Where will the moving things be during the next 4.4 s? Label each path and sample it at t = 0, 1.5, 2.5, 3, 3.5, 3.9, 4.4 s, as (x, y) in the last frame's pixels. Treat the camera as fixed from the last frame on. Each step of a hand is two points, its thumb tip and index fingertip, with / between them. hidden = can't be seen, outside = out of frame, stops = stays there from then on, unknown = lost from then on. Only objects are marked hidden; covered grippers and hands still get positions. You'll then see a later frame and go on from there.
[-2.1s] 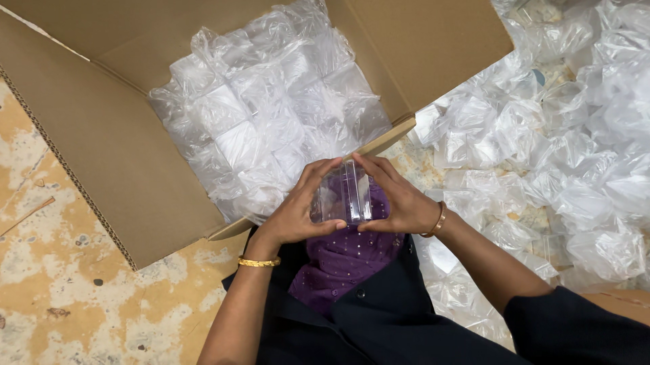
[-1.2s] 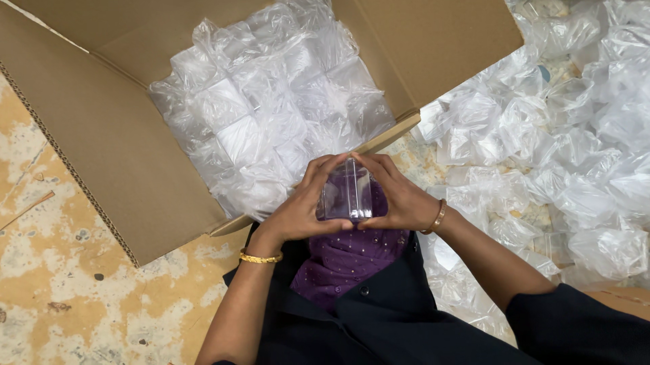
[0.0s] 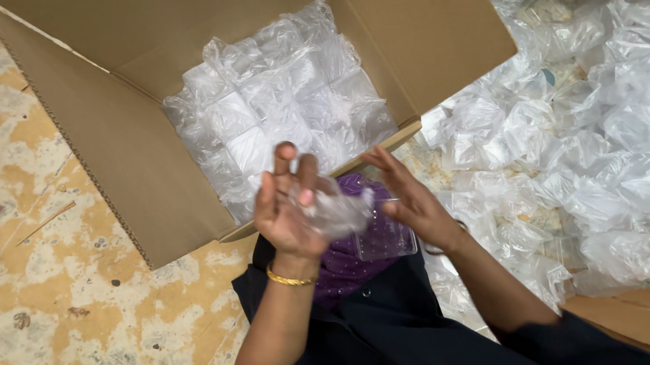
clear plastic box: (386, 229) (386, 229) (289, 221) (256, 201) (272, 181) (290, 170) (290, 170)
thin clear plastic bag: (333, 211) (402, 242) (278, 235) (254, 201) (273, 180) (290, 170) (290, 170)
bagged clear plastic box: hidden hidden hidden hidden (445, 132) (435, 136) (425, 180)
left hand: (264, 178)/(293, 162) (366, 212)/(355, 214) (335, 202)/(334, 200) (241, 208)/(223, 185) (239, 209)/(238, 196) (249, 195)/(254, 167) (423, 197)/(407, 155)
right hand: (377, 221)/(373, 155) (431, 195)/(422, 194) (332, 242)/(309, 187) (249, 203)/(227, 192) (296, 196)/(287, 180) (412, 146)/(445, 119) (408, 223)/(443, 177)

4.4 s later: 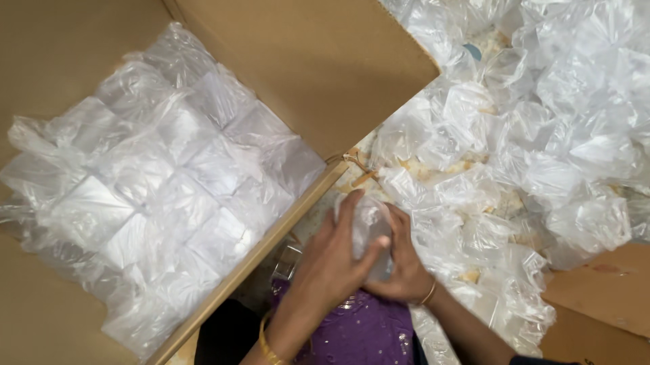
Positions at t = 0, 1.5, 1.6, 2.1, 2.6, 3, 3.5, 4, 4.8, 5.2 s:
bagged clear plastic box: (368, 231) (92, 256) (94, 255) (47, 240) (41, 253) (57, 267) hidden hidden hidden hidden
bagged clear plastic box: hidden hidden hidden (387, 141) (387, 141) (366, 153) outside (5, 203) hidden hidden
left hand: (373, 246)/(342, 191) (186, 269)/(149, 257) (145, 265)/(122, 259) (79, 226)/(42, 229) (82, 236)/(24, 235) (144, 206)/(90, 183) (4, 199)/outside (53, 203)/outside (87, 215)/(46, 211) (310, 218)/(305, 177)
right hand: (367, 263)/(392, 198) (82, 277)/(59, 232) (116, 276)/(92, 246) (423, 159)/(454, 121) (393, 161)/(420, 130) (353, 173)/(381, 131) (224, 239)/(212, 171) (239, 236)/(222, 179) (423, 207)/(437, 186) (421, 212)/(452, 180)

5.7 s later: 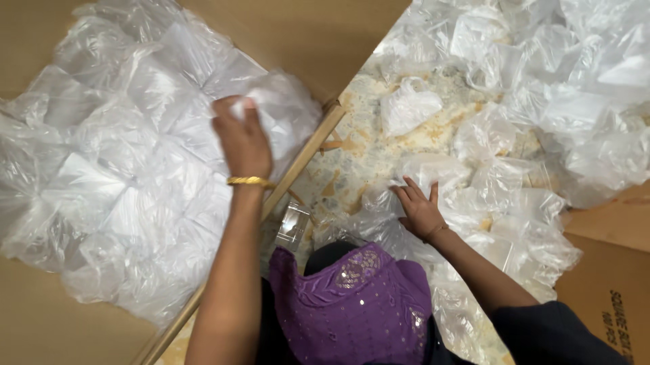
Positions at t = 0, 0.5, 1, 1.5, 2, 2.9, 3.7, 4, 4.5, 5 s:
bagged clear plastic box: (425, 182) (398, 177) (388, 161) (391, 137) (194, 71) (216, 68) stops
bagged clear plastic box: (381, 215) (381, 215) (379, 210) (369, 216) (381, 199) (369, 247) (247, 134) (242, 157) stops
clear plastic box: hidden hidden hidden hidden hidden (418, 171) (381, 172) (352, 188) (322, 271) (331, 296)
left hand: (254, 101)/(238, 100) (323, 136)/(316, 110) (376, 180)/(394, 140) (366, 165)/(376, 111) (165, 90)/(105, 75) (352, 239)/(364, 194) (280, 110)/(252, 85) (372, 212)/(279, 144) (315, 316)/(249, 201) (367, 345)/(286, 209)
right hand: (399, 219)/(391, 183) (414, 196)/(418, 158) (366, 219)/(381, 183) (358, 203)/(360, 181) (390, 205)/(384, 203) (373, 241)/(355, 228) (370, 180)/(382, 162) (360, 221)/(387, 164) (376, 298)/(357, 172) (378, 329)/(342, 208)

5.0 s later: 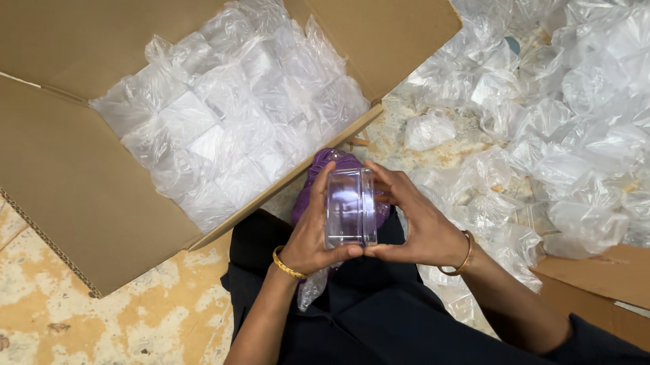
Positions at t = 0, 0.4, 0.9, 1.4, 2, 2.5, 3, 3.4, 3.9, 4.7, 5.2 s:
clear plastic box: (350, 208) (358, 210) (376, 230) (385, 243) (385, 243) (385, 243) (380, 231) (338, 228) (269, 78) hidden hidden
thin clear plastic bag: (312, 288) (312, 288) (325, 238) (370, 232) (379, 259) (386, 243) (384, 242) (330, 244) (280, 78) hidden hidden
clear plastic box: (430, 129) (430, 129) (430, 129) (430, 129) (430, 129) (430, 129) (430, 129) (430, 129) (430, 129) (414, 163) (382, 176)
thin clear plastic bag: (430, 129) (430, 129) (430, 129) (430, 129) (430, 129) (430, 129) (430, 129) (430, 129) (430, 129) (414, 163) (382, 181)
left hand: (362, 255)/(329, 162) (366, 257)/(333, 166) (260, 169)/(279, 149) (330, 208)/(337, 188) (339, 195)/(334, 203) (345, 214)/(325, 225) (338, 206)/(335, 197) (342, 215)/(336, 189) (257, 96)/(215, 69) (288, 49)/(263, 19) (353, 158)/(357, 132)
right hand: (371, 254)/(369, 163) (372, 256)/(374, 166) (369, 241)/(377, 185) (388, 211)/(374, 200) (400, 197)/(400, 197) (415, 206)/(406, 206) (396, 199)/(396, 189) (368, 254)/(324, 193) (305, 89)/(303, 68) (400, 177)/(435, 143) (393, 205)/(410, 150)

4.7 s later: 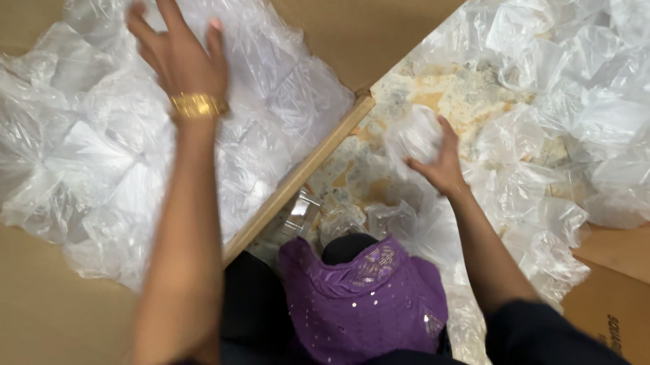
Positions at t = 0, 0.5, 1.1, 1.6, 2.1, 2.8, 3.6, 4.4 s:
clear plastic box: (416, 140) (387, 211) (415, 235) (404, 243) (401, 228) (385, 217) (355, 215) (386, 199)
thin clear plastic bag: (416, 140) (388, 220) (416, 234) (405, 236) (402, 224) (377, 214) (352, 217) (277, 261)
left hand: (214, 17)/outside (337, 196)/(337, 143) (371, 226)/(365, 224) (418, 231)/(418, 209) (364, 184)/(361, 168) (315, 193)/(311, 179) (324, 203)/(305, 210) (291, 304)/(269, 229)
right hand: (402, 159)/(441, 109) (409, 244)/(419, 146) (459, 222)/(393, 180) (423, 199)/(377, 175) (429, 201)/(371, 177) (433, 192)/(365, 160) (369, 186)/(355, 166) (432, 184)/(405, 152)

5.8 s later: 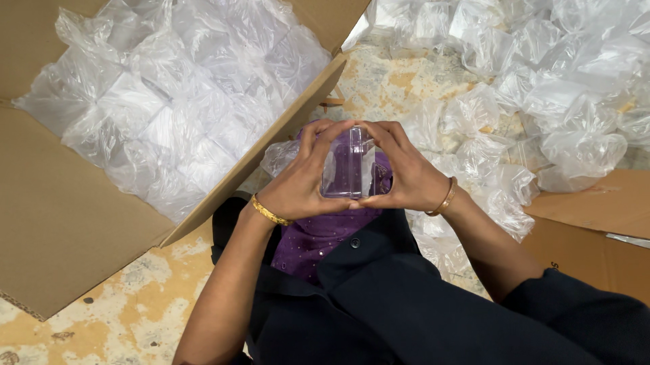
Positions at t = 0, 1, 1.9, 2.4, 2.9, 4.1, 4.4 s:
clear plastic box: (353, 164) (377, 202) (377, 202) (377, 202) (362, 189) outside outside
thin clear plastic bag: (281, 158) (325, 190) (313, 236) (366, 220) (361, 204) (181, 10) (176, 11)
left hand: (355, 210)/(347, 122) (297, 161)/(324, 161) (357, 175)/(346, 192) (323, 188)/(308, 201) (313, 177)/(309, 164) (171, 19)/(142, 21) (183, 22)/(142, 9)
right hand: (362, 207)/(363, 121) (362, 178)/(344, 150) (402, 169)/(382, 150) (409, 172)/(398, 171) (379, 173)/(374, 152) (295, 123)/(290, 86) (294, 129)/(289, 92)

